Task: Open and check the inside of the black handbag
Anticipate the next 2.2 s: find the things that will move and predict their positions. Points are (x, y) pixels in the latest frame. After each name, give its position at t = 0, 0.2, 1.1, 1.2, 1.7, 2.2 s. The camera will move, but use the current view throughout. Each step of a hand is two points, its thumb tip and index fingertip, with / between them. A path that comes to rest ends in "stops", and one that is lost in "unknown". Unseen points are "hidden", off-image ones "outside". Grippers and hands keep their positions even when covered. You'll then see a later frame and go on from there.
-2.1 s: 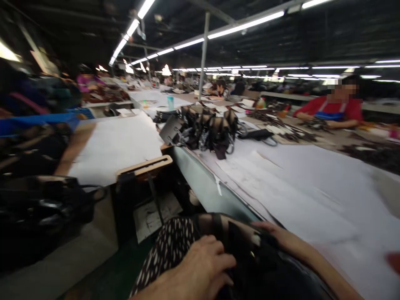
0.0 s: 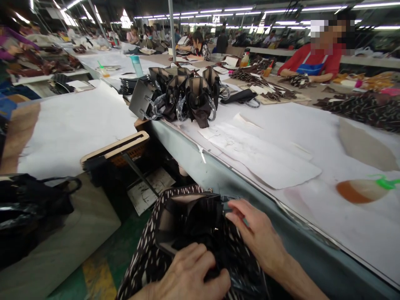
black handbag: (197, 239) (196, 236) (219, 229) (228, 237) (230, 228) (242, 223)
left hand: (217, 270)/(224, 272) (220, 286)/(224, 275) (192, 236)/(212, 200) (205, 248)/(240, 236) (194, 225)/(196, 235) (173, 194)/(192, 188)
right hand: (230, 213)/(225, 208) (212, 208)/(215, 189) (248, 206)/(236, 205) (259, 215)/(247, 211) (270, 225)/(254, 217) (290, 217)/(270, 200)

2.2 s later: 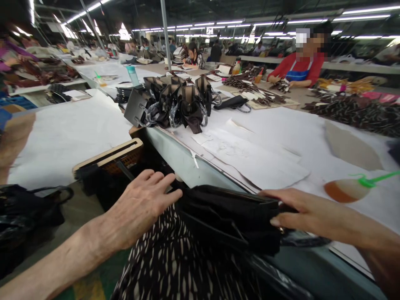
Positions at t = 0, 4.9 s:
black handbag: (228, 227) (209, 250)
right hand: (271, 218)/(254, 203) (220, 216)/(230, 221)

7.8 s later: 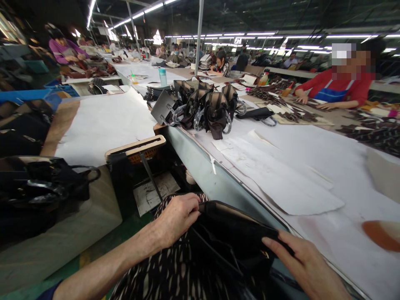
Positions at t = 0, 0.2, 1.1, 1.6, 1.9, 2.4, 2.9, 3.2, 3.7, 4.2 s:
black handbag: (231, 250) (229, 248) (231, 246) (233, 248) (227, 246) (226, 241) (225, 240) (225, 240) (228, 243) (227, 245)
left hand: (197, 213)/(195, 220) (194, 211)/(192, 216) (202, 210)/(219, 205) (210, 219)/(223, 210) (207, 220)/(218, 208) (206, 214)/(212, 208) (205, 213)/(212, 212) (207, 212)/(212, 215) (208, 215)/(212, 221) (207, 215)/(213, 220)
right hand: (265, 238)/(272, 253) (263, 238)/(272, 253) (263, 240)/(270, 244) (259, 231)/(252, 213) (255, 228)/(247, 222) (254, 218)/(248, 221) (250, 214)/(250, 224) (249, 213)/(249, 225) (251, 211)/(245, 214) (243, 212)/(248, 220)

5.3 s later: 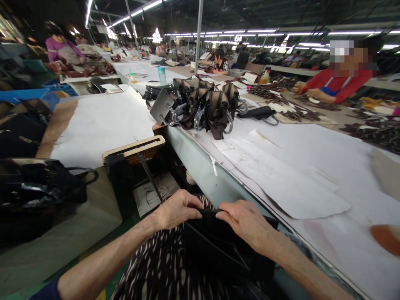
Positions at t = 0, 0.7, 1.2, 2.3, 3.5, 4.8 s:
black handbag: (226, 252) (228, 254) (240, 236) (219, 245) (220, 240) (212, 245)
left hand: (201, 216)/(206, 220) (202, 212)/(206, 212) (199, 203)/(193, 184) (208, 212)/(214, 189) (228, 201)/(229, 204) (212, 213)/(218, 201)
right hand: (218, 213)/(224, 221) (209, 220)/(210, 224) (237, 180)/(239, 185) (255, 215)/(270, 224) (253, 213)/(272, 224) (234, 199)/(243, 211)

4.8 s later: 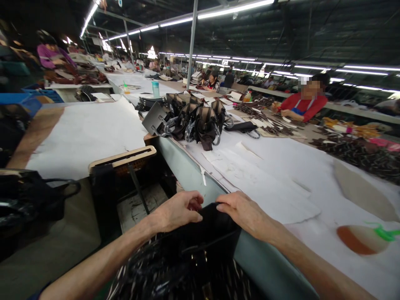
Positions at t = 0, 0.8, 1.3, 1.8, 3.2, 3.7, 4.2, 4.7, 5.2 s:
black handbag: (200, 252) (211, 263) (216, 268) (218, 269) (215, 268) (216, 271) (215, 271) (217, 274) (216, 275)
left hand: (201, 221)/(206, 208) (186, 225)/(193, 215) (203, 228)/(206, 223) (204, 228)/(206, 227) (185, 238)/(194, 222) (192, 223)/(189, 235) (196, 222)/(184, 233) (198, 222)/(186, 234) (203, 226)/(197, 239)
right hand: (221, 206)/(228, 216) (232, 228)/(235, 237) (235, 231)/(239, 242) (236, 233)/(240, 244) (222, 228)/(228, 238) (220, 229)/(229, 239) (212, 222)/(220, 232) (213, 222)/(220, 232) (212, 227)/(219, 237)

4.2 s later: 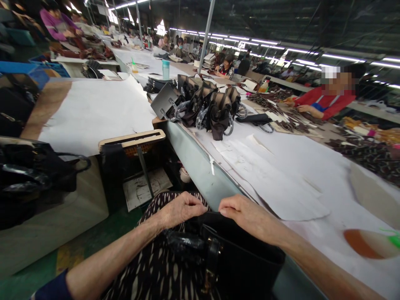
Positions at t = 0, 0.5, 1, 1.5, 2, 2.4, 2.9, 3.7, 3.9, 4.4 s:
left hand: (209, 209)/(195, 219) (210, 210)/(196, 220) (215, 215)/(207, 225) (213, 215)/(205, 222) (213, 214)/(203, 220) (213, 213)/(203, 220) (196, 199)/(200, 212) (201, 212)/(191, 225) (202, 213)/(191, 226) (190, 198)/(196, 215)
right hand: (224, 211)/(232, 222) (225, 212)/(232, 222) (224, 217)/(231, 227) (222, 214)/(231, 225) (225, 221)/(237, 226) (220, 220)/(234, 223) (215, 219)/(231, 222) (212, 220)/(226, 222) (208, 221)/(221, 225) (208, 219)/(223, 220)

